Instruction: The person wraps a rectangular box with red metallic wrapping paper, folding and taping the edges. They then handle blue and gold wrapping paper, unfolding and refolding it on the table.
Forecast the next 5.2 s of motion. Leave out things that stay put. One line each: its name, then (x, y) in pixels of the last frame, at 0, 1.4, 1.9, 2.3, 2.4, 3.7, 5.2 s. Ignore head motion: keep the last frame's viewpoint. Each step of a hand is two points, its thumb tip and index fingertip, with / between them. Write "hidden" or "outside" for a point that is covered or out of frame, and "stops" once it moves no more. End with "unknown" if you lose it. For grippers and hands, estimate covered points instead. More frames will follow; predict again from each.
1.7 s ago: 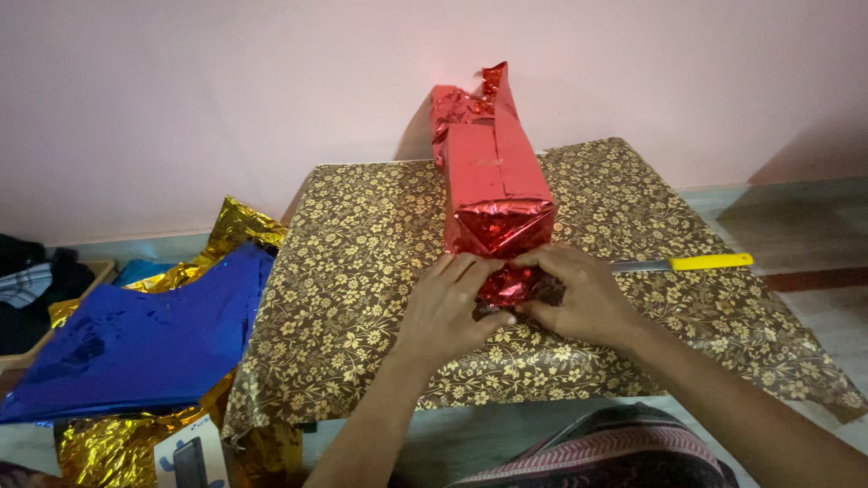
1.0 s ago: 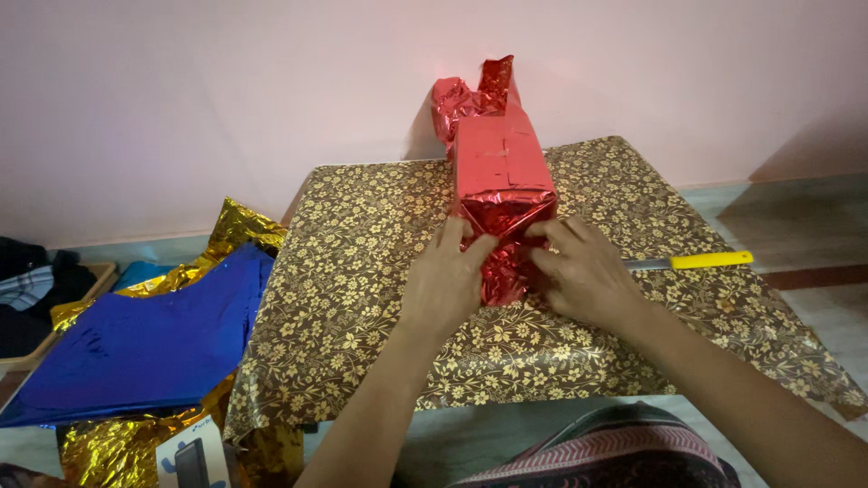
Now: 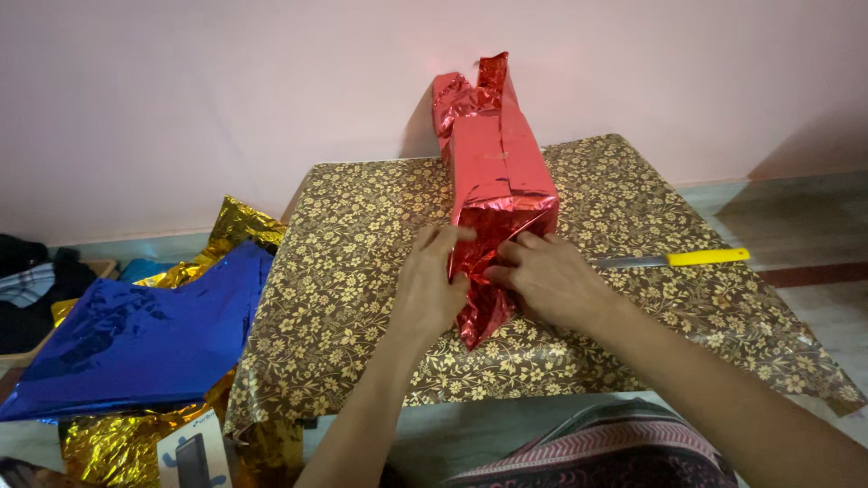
left hand: (455, 280)/(469, 235) (528, 337)/(507, 314) (548, 363)/(526, 330) (512, 287)/(527, 264) (517, 283)/(527, 264) (496, 293)/(497, 282) (518, 346)/(488, 299)
right hand: (517, 292)/(490, 274) (550, 275)/(537, 235) (538, 267)/(556, 233) (553, 283)/(556, 235) (540, 284)/(544, 235) (543, 303)/(533, 271) (525, 316)/(512, 292)

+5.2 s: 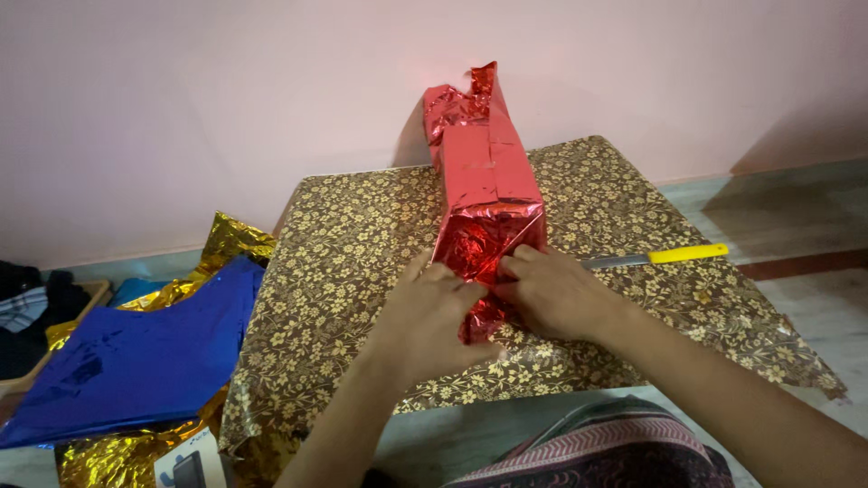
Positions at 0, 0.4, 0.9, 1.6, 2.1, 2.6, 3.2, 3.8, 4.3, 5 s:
left hand: (502, 349)/(472, 304) (460, 279)/(460, 280) (440, 273)/(436, 227) (466, 278)/(422, 233) (469, 273)/(441, 254) (472, 271)/(443, 250) (472, 237)/(464, 248) (459, 260)/(455, 250) (453, 269)/(458, 252) (473, 260)/(479, 231)
right hand: (510, 319)/(496, 296) (505, 299)/(495, 264) (502, 281)/(511, 255) (514, 261)/(513, 242) (510, 262)/(503, 246) (486, 275)/(485, 246) (489, 283)/(488, 256) (475, 252)/(491, 244) (473, 255)/(476, 250) (504, 256)/(508, 244)

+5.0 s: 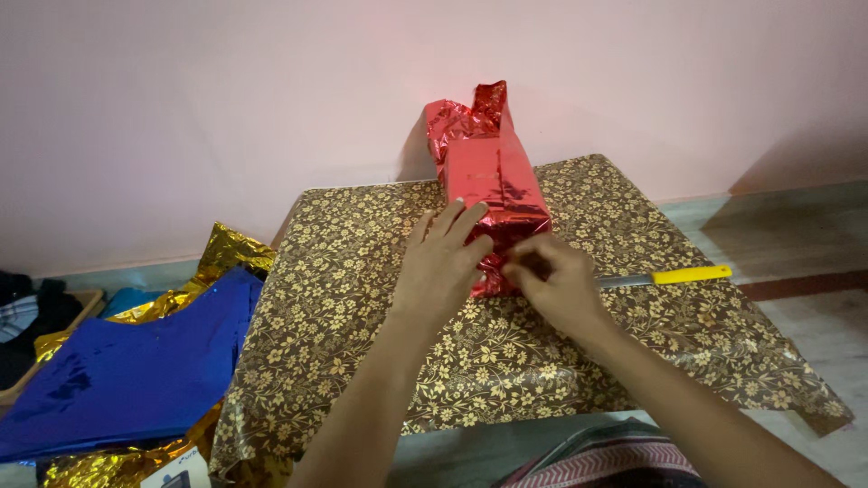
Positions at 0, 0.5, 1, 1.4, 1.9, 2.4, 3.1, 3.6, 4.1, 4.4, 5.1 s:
left hand: (479, 275)/(485, 247) (491, 268)/(486, 255) (490, 269)/(488, 245) (498, 261)/(489, 243) (479, 253)/(494, 225) (485, 242)/(487, 232) (488, 292)/(454, 256) (459, 294)/(426, 267) (470, 288)/(447, 262) (468, 294)/(441, 267) (473, 268)/(474, 269)
right hand: (510, 271)/(513, 259) (508, 279)/(519, 257) (511, 260)/(522, 242) (498, 270)/(518, 243) (506, 260)/(525, 249) (498, 274)/(524, 233) (505, 303)/(513, 252) (527, 320)/(516, 310) (512, 327)/(487, 292) (503, 325)/(480, 285) (507, 319)/(524, 316)

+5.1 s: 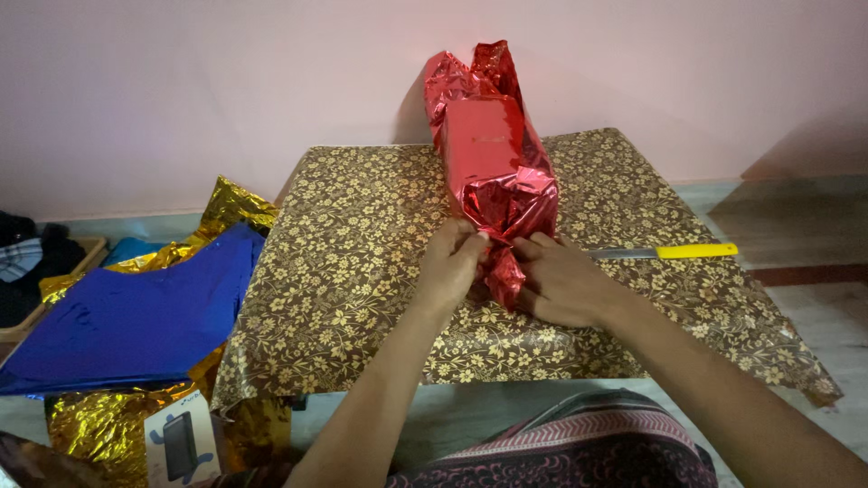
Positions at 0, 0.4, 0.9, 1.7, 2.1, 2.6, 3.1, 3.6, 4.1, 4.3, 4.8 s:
left hand: (483, 237)/(483, 239) (501, 255)/(505, 242) (476, 281)/(495, 258) (491, 257)/(489, 239) (480, 235)/(487, 221) (492, 231)/(490, 214) (473, 208)/(467, 203) (502, 231)/(507, 204) (501, 238)/(493, 199) (491, 221)/(497, 202) (483, 229)/(490, 206)
right hand: (514, 291)/(531, 290) (543, 294)/(524, 277) (530, 290)/(513, 268) (528, 249)/(528, 227) (528, 247)/(534, 236) (525, 234)/(533, 222) (516, 234)/(531, 218) (515, 231)/(526, 215) (520, 232)/(519, 217) (519, 228)/(519, 210) (507, 239)/(510, 214)

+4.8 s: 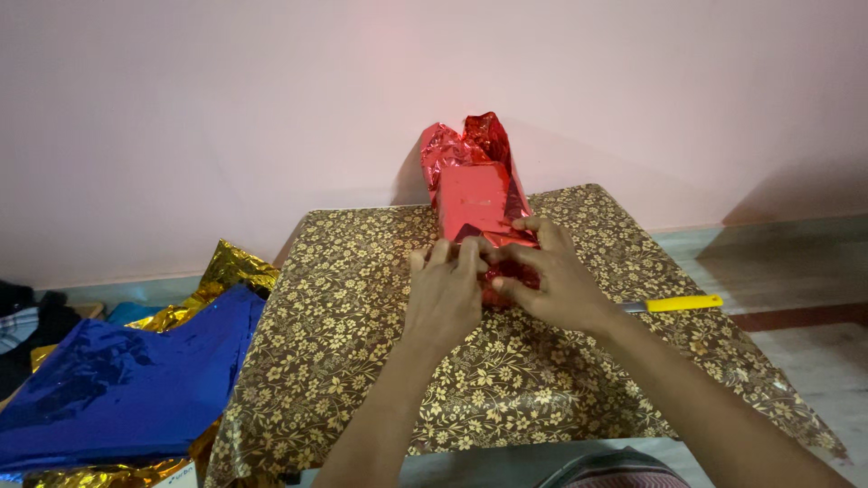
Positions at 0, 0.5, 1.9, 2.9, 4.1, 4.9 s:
left hand: (472, 279)/(477, 257) (472, 280)/(478, 249) (482, 283)/(472, 245) (477, 281)/(469, 266) (484, 294)/(486, 268) (484, 288)/(486, 276)
right hand: (496, 288)/(497, 263) (498, 287)/(506, 264) (502, 298)/(496, 262) (508, 287)/(508, 268) (511, 305)/(507, 247) (502, 314)/(509, 268)

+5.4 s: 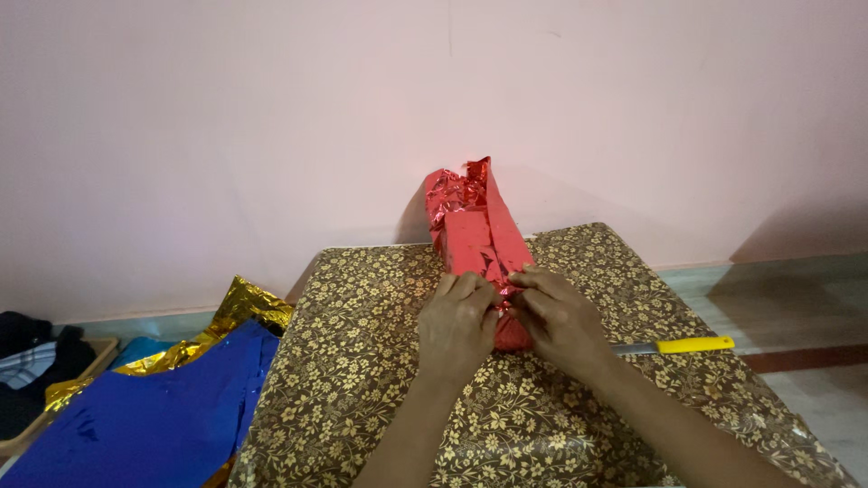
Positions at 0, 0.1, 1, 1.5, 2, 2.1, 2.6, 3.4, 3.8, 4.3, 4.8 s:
left hand: (492, 311)/(492, 302) (493, 309)/(494, 299) (473, 245)/(452, 234) (471, 250)/(458, 243) (527, 210)/(519, 226) (518, 219)/(511, 235) (476, 250)/(461, 241) (477, 270)/(506, 247) (483, 276)/(503, 240) (500, 300)/(502, 279) (501, 326)/(488, 300)
right hand: (515, 309)/(516, 293) (512, 309)/(519, 292) (511, 318)/(505, 302) (509, 324)/(509, 312) (514, 322)/(510, 313) (515, 323)/(513, 314) (512, 323)/(513, 313) (514, 324)/(512, 305) (512, 319)/(512, 303) (512, 315)/(513, 294) (509, 307)/(519, 288)

